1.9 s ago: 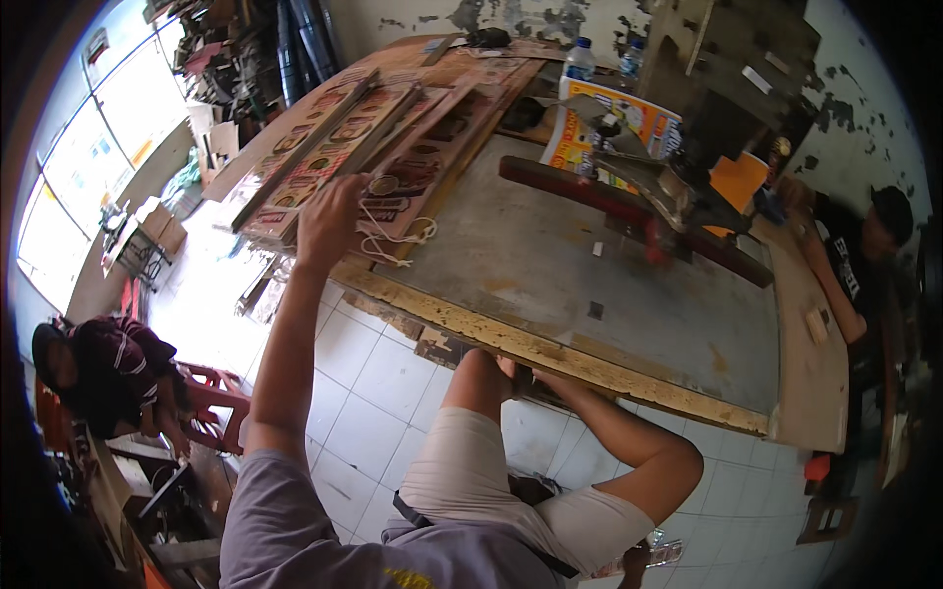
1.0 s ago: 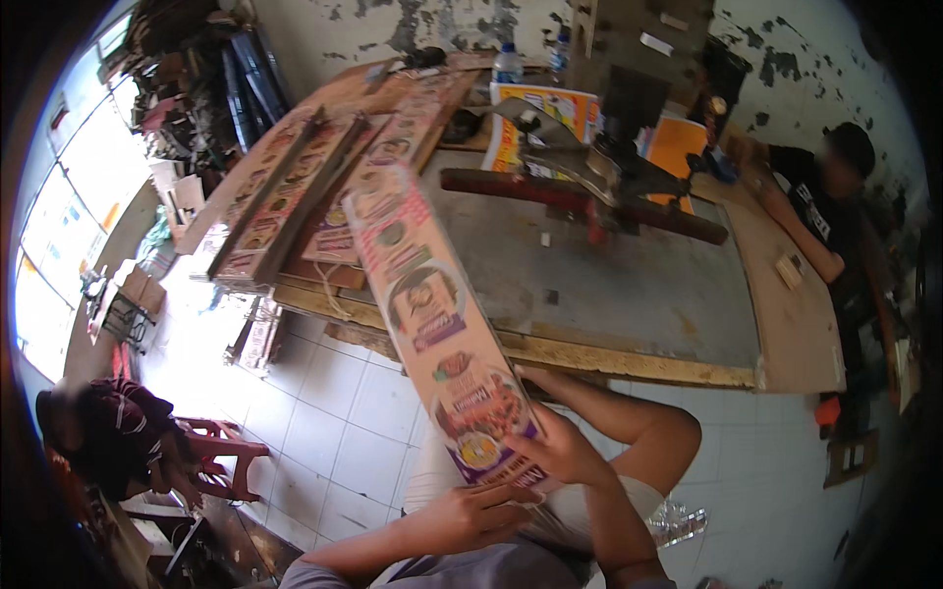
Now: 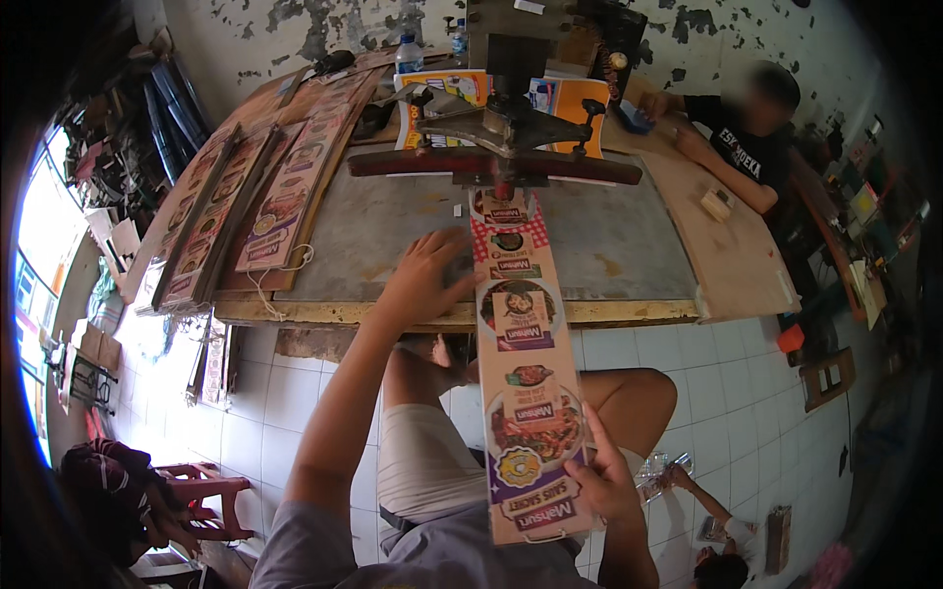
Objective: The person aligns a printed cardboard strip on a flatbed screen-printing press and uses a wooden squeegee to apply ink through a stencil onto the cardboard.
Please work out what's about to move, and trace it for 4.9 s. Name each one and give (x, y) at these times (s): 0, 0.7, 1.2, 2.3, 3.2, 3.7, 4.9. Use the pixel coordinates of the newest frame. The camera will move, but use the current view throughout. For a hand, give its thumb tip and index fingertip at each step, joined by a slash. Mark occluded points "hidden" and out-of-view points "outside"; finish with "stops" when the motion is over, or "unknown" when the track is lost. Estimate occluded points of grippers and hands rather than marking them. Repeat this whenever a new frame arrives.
left hand: (478, 279)/(470, 241) (475, 293)/(464, 245) (476, 299)/(463, 247) stops
right hand: (569, 464)/(587, 408) (567, 344)/(580, 309) (533, 297)/(539, 263) unknown

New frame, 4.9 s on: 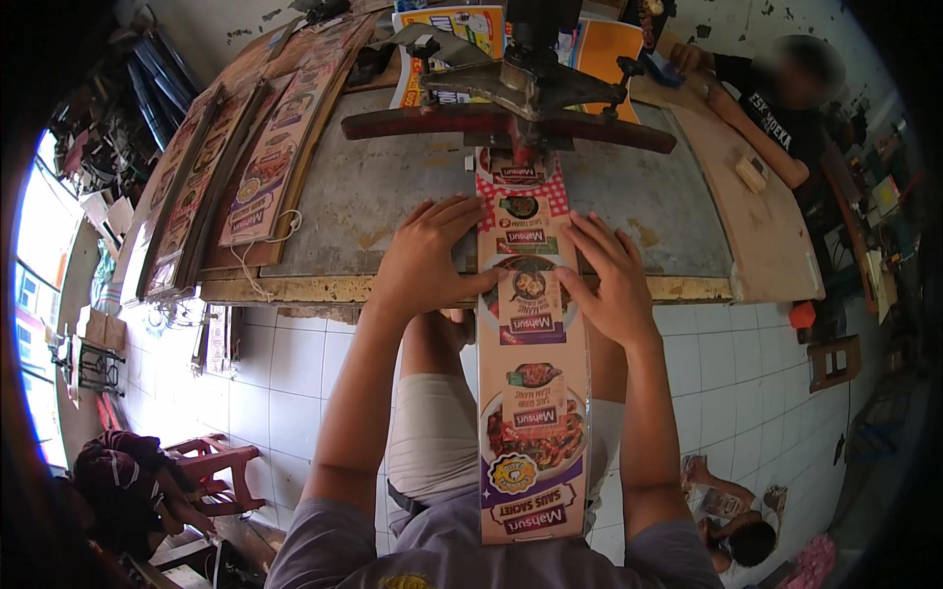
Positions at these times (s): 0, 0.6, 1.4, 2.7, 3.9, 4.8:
small wooden block: (750, 174) (750, 174) (749, 171) (505, 213) (502, 183) (513, 180)
left hand: (496, 272)/(480, 208) (492, 269)/(479, 213) (485, 305)/(506, 275) (495, 301)/(507, 269) stops
right hand: (560, 271)/(570, 228) (561, 271)/(569, 227) (739, 185)/(752, 167) (531, 227)/(518, 201) (528, 212)/(529, 184) (527, 212)/(540, 181)

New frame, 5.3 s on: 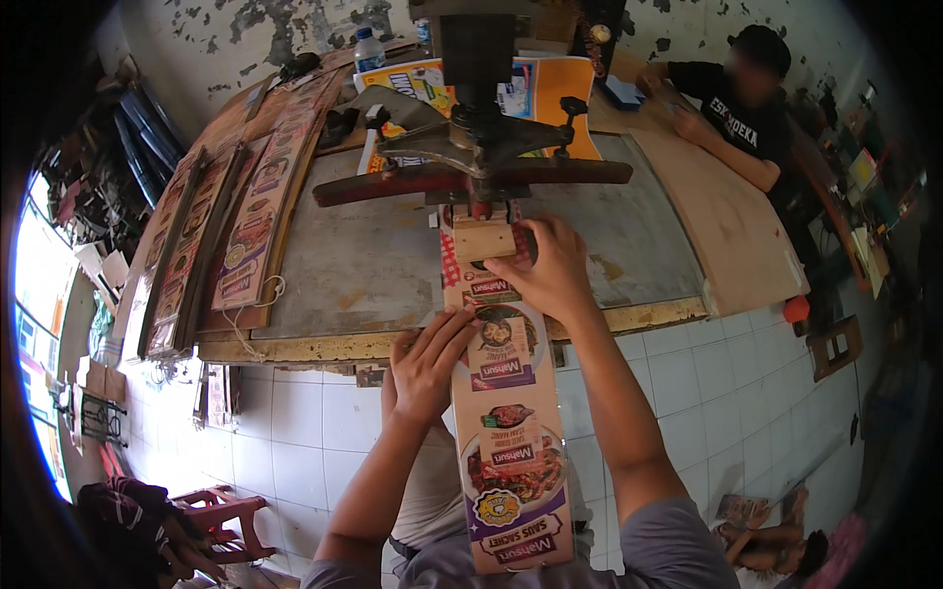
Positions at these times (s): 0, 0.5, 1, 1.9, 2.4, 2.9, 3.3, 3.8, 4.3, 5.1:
small wooden block: (483, 239) (479, 240) (485, 239) (678, 233) (728, 190) (720, 187) stops
left hand: (472, 354)/(472, 324) (468, 350)/(470, 323) (470, 353)/(473, 324) (410, 383)/(391, 355) (419, 362)/(393, 351) (418, 365)/(390, 357) (417, 367)/(389, 357) (414, 366)/(386, 357) (413, 367)/(385, 357) (406, 368)/(384, 357)
right hand: (492, 264)/(528, 223) (489, 266)/(519, 222) (497, 262)/(514, 227) (681, 255)/(690, 242) (730, 201)/(736, 186) (722, 203)/(727, 189) (723, 206)/(727, 190) stops

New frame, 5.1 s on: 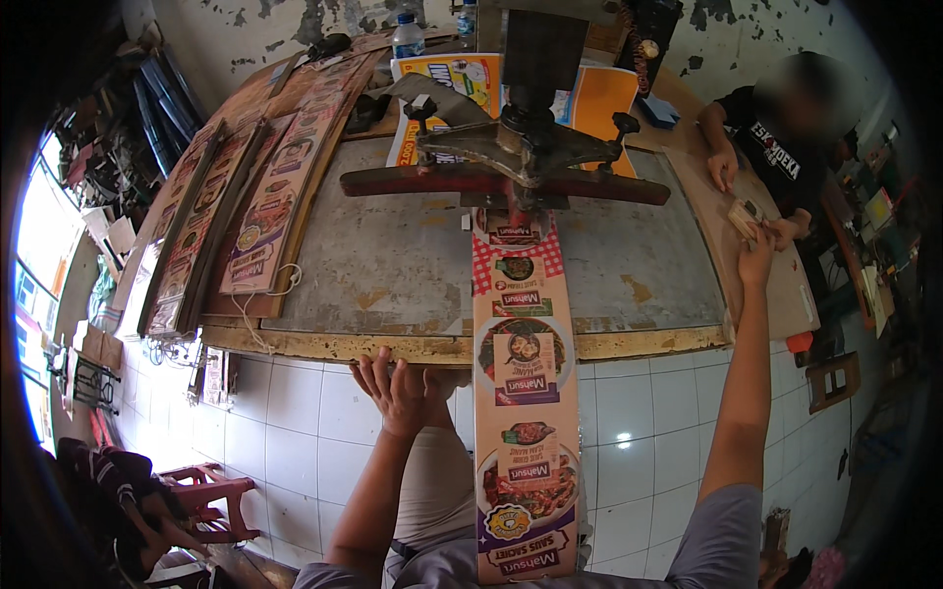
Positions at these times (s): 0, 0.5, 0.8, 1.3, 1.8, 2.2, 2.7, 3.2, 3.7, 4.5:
right hand: (745, 239)/(750, 220) (744, 240)/(749, 222) (745, 240)/(751, 220) (746, 240)/(751, 221) (746, 241)/(750, 222) (745, 241)/(751, 221) (746, 241)/(751, 222) (746, 240)/(751, 221) (746, 240)/(751, 222) (612, 330)/(616, 292)

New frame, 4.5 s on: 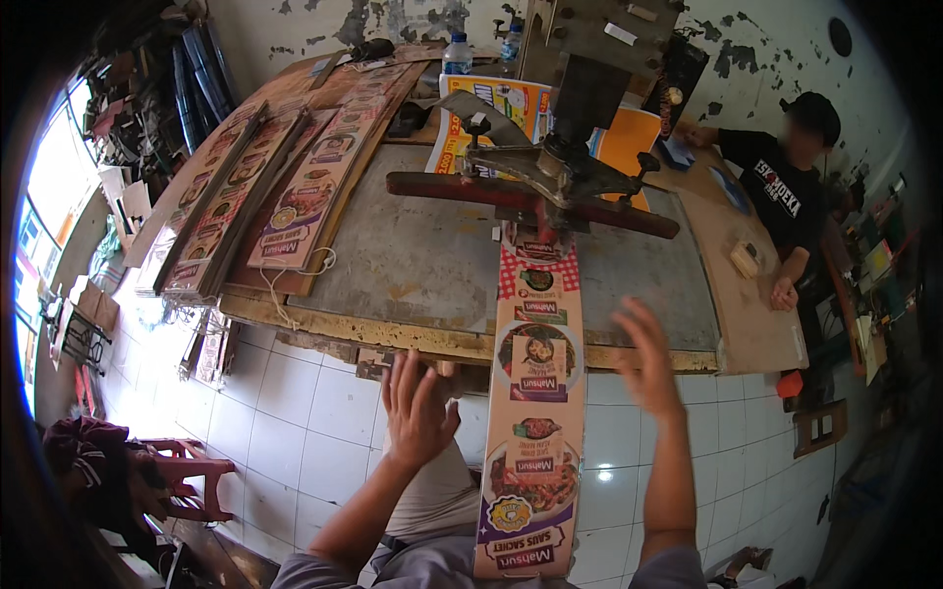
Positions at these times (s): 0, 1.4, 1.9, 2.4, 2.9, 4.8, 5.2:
printed cardboard strip: (538, 387) (538, 337) (539, 347) stops
left hand: (449, 399)/(430, 370) (479, 407)/(479, 385) (505, 349)/(508, 308) (497, 356)/(500, 320) (496, 357)/(501, 322) (492, 372)/(518, 337) (503, 361)/(518, 332)
right hand: (617, 345)/(624, 312) (564, 306)/(572, 264) (567, 343)/(576, 302) (562, 351)/(574, 305) (561, 356)/(574, 308) unknown

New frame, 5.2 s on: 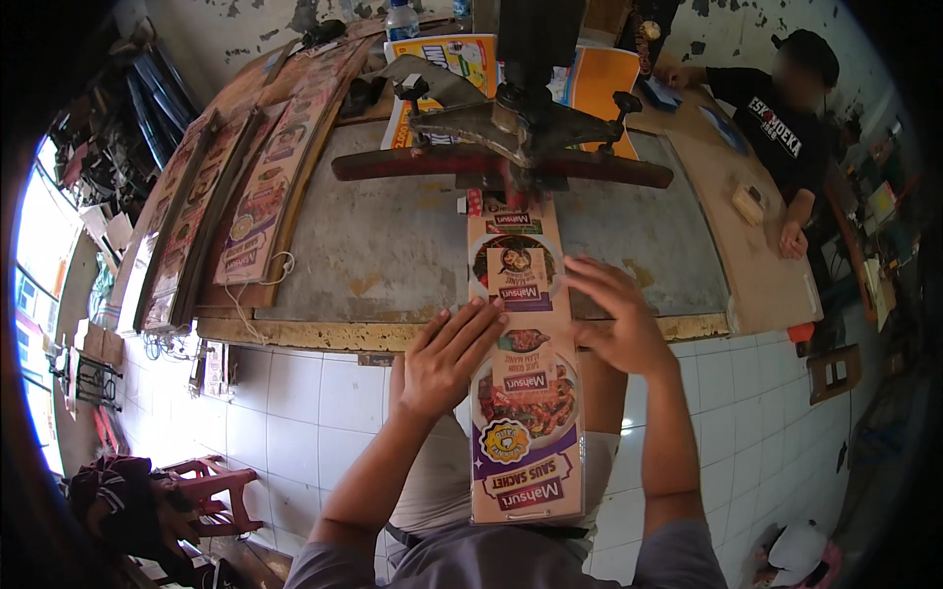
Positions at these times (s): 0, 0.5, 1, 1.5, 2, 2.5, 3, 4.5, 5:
small wooden block: (748, 205) (749, 207) (729, 224) (541, 315) (514, 239) (510, 234) (509, 229) (517, 233) (518, 234)
right hand: (570, 322)/(576, 272) (746, 224)/(756, 203) (735, 239)/(740, 228) (574, 359)/(571, 334) (534, 261)/(526, 240) (528, 266)/(526, 241) (531, 260)/(532, 241) (561, 243)/(563, 217) (554, 245)/(554, 219)

